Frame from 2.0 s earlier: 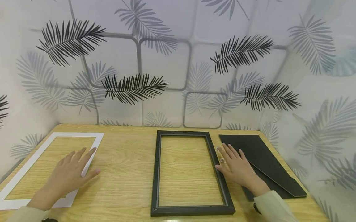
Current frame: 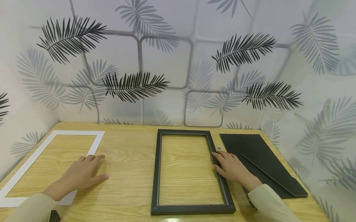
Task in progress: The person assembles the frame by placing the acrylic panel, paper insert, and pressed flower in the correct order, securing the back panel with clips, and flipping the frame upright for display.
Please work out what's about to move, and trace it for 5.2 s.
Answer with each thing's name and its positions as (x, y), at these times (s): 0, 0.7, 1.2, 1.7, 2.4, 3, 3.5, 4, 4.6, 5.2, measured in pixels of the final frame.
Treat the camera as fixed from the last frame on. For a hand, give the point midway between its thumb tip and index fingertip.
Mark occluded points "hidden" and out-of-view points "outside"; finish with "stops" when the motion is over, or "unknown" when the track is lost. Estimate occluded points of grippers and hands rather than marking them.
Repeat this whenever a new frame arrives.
clear acrylic panel: (123, 163) (123, 163) (123, 163) (123, 163) (123, 162) (122, 160) (120, 159) (119, 156) (125, 154) (145, 159)
left hand: (114, 162) (114, 161) (112, 160) (111, 160) (112, 159) (112, 152) (110, 146) (107, 141) (115, 138) (133, 146)

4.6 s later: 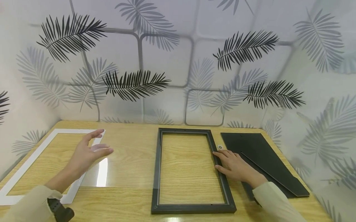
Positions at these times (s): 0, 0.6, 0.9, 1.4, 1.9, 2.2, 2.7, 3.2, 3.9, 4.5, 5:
clear acrylic panel: (126, 153) (145, 158) (155, 161) (171, 166) (181, 168) (186, 168) (189, 167) (190, 166) stops
left hand: (115, 137) (133, 145) (141, 149) (155, 155) (163, 158) (167, 157) (170, 157) (172, 157) stops

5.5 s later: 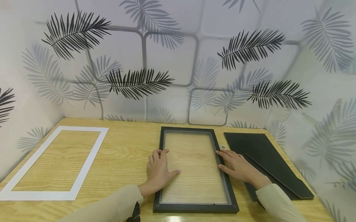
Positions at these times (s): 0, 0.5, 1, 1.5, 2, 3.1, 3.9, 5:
left hand: (176, 156) (175, 157) (165, 151) (145, 145) (123, 142) (81, 141) (58, 152) (49, 153)

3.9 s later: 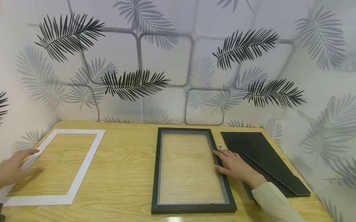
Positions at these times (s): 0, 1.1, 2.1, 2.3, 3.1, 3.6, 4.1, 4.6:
white paper mat border: (55, 162) (56, 163) (55, 160) (56, 160) (58, 156) (69, 152) (84, 151) (100, 152)
left hand: (54, 155) (45, 157) (47, 152) (47, 150) (47, 144) (58, 141) (71, 141) (87, 141)

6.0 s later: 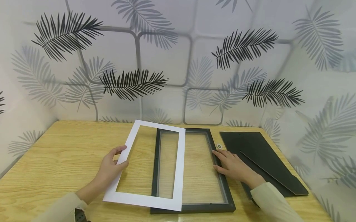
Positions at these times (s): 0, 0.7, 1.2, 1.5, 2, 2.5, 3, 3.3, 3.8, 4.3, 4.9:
white paper mat border: (151, 162) (171, 166) (182, 168) (184, 168) (185, 166) (186, 165) (186, 165) (186, 166) (188, 165) stops
left hand: (132, 150) (150, 156) (160, 158) (162, 158) (163, 158) (163, 159) (165, 160) (166, 161) (167, 160) stops

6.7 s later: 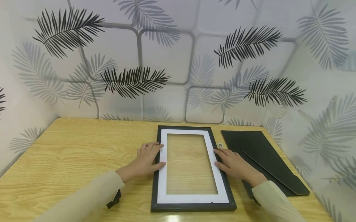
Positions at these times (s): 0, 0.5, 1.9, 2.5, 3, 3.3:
right hand: (213, 153) (216, 149) (223, 148) stops

